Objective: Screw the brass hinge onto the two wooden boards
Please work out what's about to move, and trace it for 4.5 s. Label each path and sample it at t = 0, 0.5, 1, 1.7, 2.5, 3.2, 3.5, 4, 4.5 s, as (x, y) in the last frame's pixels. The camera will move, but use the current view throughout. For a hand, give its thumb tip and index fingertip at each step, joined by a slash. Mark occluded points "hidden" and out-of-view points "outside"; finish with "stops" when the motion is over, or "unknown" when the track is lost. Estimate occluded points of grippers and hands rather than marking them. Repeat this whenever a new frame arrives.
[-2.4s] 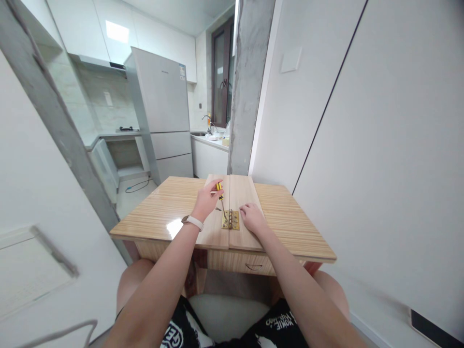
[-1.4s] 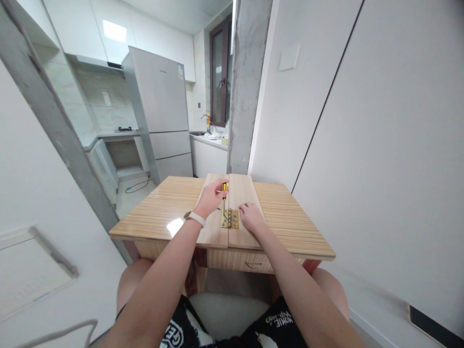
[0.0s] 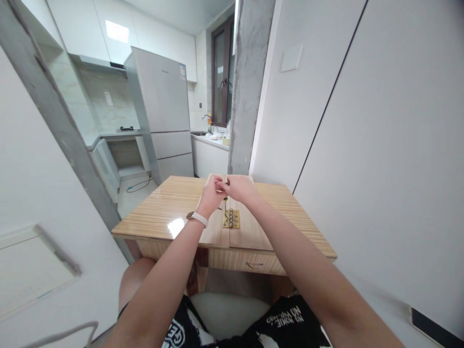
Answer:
left hand: (228, 193)/(223, 183) (229, 194)/(228, 187) (232, 197)/(232, 193) (232, 198)/(233, 188) (234, 197)/(228, 195) (231, 197)/(228, 189) (232, 197)/(226, 194) (232, 196)/(232, 190) (232, 196)/(227, 192)

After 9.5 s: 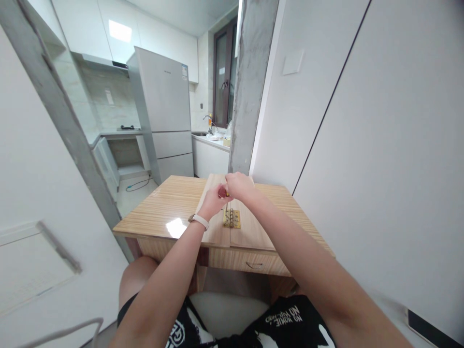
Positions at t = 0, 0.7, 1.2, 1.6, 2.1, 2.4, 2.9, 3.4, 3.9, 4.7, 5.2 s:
yellow and black screwdriver: (228, 196) (226, 196) (227, 196) (226, 196) (226, 196) (226, 195) (228, 189) (251, 199) (251, 203) (245, 203) (243, 202)
left hand: (233, 197)/(228, 193) (231, 198)/(227, 194) (230, 196)/(231, 190) (231, 198)/(229, 191) (230, 198)/(229, 193) (228, 208)/(229, 201) (224, 206)/(224, 208) (221, 204)/(221, 205) stops
right hand: (226, 187)/(229, 185) (223, 187)/(229, 184) (226, 192)/(224, 188) (225, 190)/(226, 186) (223, 191)/(225, 186) (227, 192)/(224, 188) (234, 185)/(226, 183) (256, 198)/(254, 194) (255, 200)/(253, 198) (243, 190)/(251, 196) (241, 194)/(245, 197)

